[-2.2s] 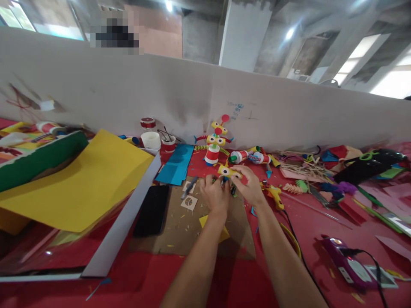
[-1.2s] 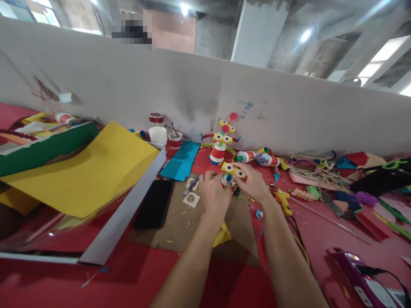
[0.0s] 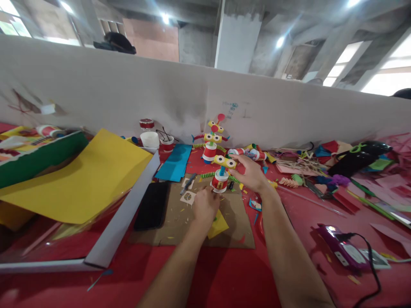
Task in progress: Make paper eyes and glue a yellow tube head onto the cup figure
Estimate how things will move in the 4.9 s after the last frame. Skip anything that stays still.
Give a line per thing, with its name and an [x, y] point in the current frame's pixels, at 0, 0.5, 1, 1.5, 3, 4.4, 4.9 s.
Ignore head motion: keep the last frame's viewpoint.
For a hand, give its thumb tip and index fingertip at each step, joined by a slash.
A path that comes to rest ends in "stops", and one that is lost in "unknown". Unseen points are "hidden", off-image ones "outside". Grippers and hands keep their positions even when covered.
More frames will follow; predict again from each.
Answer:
cup figure with yellow tube head: [222, 175] [221, 175] [221, 174] [220, 177] [213, 173] stops
left hand: [218, 194]/[215, 192] [219, 193]/[220, 191] [221, 197]/[223, 198] [224, 201]/[225, 198] [208, 188]/[208, 175] [202, 187]/[206, 178] [191, 177]/[195, 174]
right hand: [231, 170]/[229, 155] [225, 152]/[225, 153] [221, 166]/[222, 163] [224, 174]/[222, 167] [215, 169]/[216, 163] [221, 137]/[219, 143] [219, 205]/[215, 205]

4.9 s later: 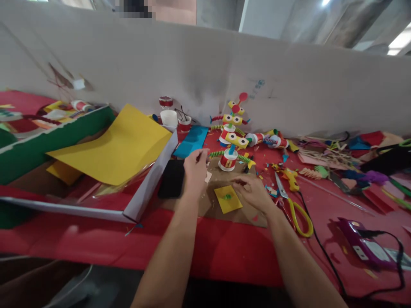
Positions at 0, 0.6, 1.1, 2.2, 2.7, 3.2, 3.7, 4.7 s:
small yellow paper piece: [228, 199] [228, 199] [228, 199] [228, 199] [228, 197] [231, 177] [232, 173] [232, 172]
small green coil scrap: [227, 197] [229, 186] [230, 176] [189, 222] hidden hidden hidden hidden
left hand: [208, 155]/[211, 153] [239, 183]/[240, 175] [232, 175]/[230, 173] [194, 215]/[194, 220] [201, 235]/[205, 219] [228, 176]/[225, 175] [227, 175]/[226, 172] [231, 173]/[222, 167]
right hand: [234, 184]/[230, 184] [234, 182]/[232, 180] [235, 175]/[231, 176] [229, 201]/[229, 190] [230, 195]/[224, 176] [237, 178]/[235, 165] [235, 177]/[233, 179] [238, 174]/[245, 170]

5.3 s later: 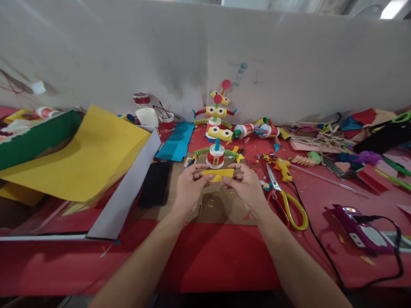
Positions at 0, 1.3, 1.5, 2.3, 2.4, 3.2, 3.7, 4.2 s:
small yellow paper piece: [218, 175] [202, 169] [197, 164] stops
scissors with red and yellow handles: [277, 187] [297, 202] [301, 218] [217, 228] [217, 227] [227, 213] [221, 232] [224, 232]
left hand: [214, 174]/[208, 167] [204, 171]/[200, 170] [198, 167]/[193, 167] [193, 164]/[188, 166] [193, 164]/[189, 166] [201, 170]/[196, 169] [196, 167]/[190, 167] [196, 167]/[190, 167]
right hand: [223, 177]/[229, 168] [295, 214]/[293, 199] [305, 247]/[293, 231] [241, 247]/[224, 260] [240, 246]/[224, 259] [268, 234]/[225, 234] [257, 251]/[219, 248] [263, 252]/[219, 249]

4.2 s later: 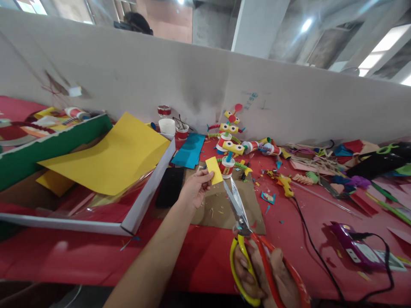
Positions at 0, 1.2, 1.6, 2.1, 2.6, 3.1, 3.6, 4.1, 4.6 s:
small yellow paper piece: [214, 170] [216, 171] [227, 179] [227, 180] [228, 182] [224, 195] [206, 194] [230, 204] [230, 204]
scissors with red and yellow handles: [244, 228] [242, 226] [240, 209] [240, 207] [239, 207] [284, 207] [273, 206] stops
left hand: [215, 173]/[209, 173] [217, 174]/[211, 173] [228, 182]/[222, 182] [226, 181]/[222, 177] [225, 179]/[222, 180] [223, 193]/[218, 193] [203, 185]/[207, 186] [225, 169]/[226, 166] [232, 157]/[227, 154]
right hand: [277, 246]/[237, 245] [274, 242]/[241, 255] [271, 221]/[240, 220] [268, 222]/[239, 227] [270, 225]/[241, 232] [296, 222]/[280, 219] [278, 217]/[279, 208] [247, 141]/[245, 139] [231, 150]/[229, 146]

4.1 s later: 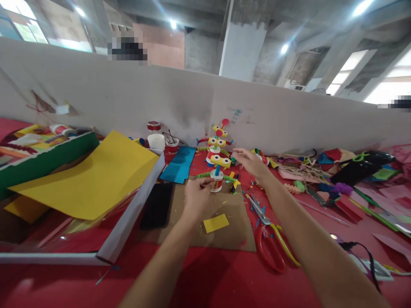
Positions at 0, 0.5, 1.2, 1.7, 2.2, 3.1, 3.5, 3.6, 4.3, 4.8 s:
left hand: [213, 185]/[215, 181] [221, 172]/[216, 168] [220, 172]/[218, 173] [220, 173]/[218, 176] [220, 173]/[217, 172] [220, 174]/[215, 176] [208, 197]/[211, 197] [206, 197]/[208, 199] [209, 198]/[215, 196] [200, 197]/[209, 183]
right hand: [233, 156]/[232, 154] [220, 165]/[218, 160] [222, 168]/[218, 161] [222, 169]/[217, 163] [223, 169]/[217, 161] [224, 171]/[217, 159] [224, 172]/[218, 156] [223, 172]/[217, 156] [216, 151]/[217, 154] [253, 150]/[242, 157]

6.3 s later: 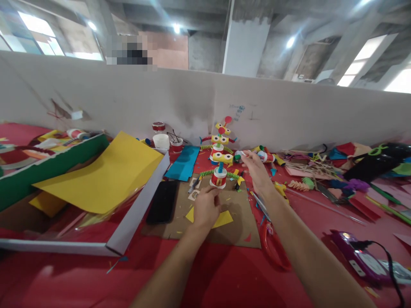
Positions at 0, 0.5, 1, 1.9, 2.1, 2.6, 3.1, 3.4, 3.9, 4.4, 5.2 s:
small yellow paper piece: [223, 219] [223, 219] [229, 209] [231, 192] [232, 190] [232, 190] [234, 190] [232, 190] [231, 192] [228, 195] [231, 195]
left hand: [216, 197]/[223, 189] [200, 183]/[201, 177] [225, 206]/[227, 198] [226, 191]/[227, 186] [231, 197]/[230, 189] [231, 193]/[229, 192] [232, 193]/[230, 192] [232, 194]/[230, 192] [227, 192]/[221, 184] [228, 196]/[225, 190] [224, 195]/[228, 193]
right hand: [243, 156]/[242, 153] [235, 196]/[232, 196] [230, 212]/[229, 206] [233, 198]/[231, 195] [236, 196]/[233, 194] [237, 196]/[235, 195] [237, 194]/[236, 194] [237, 193]/[240, 194] [239, 193]/[240, 190] [236, 196]/[236, 196] [237, 196]/[233, 192]

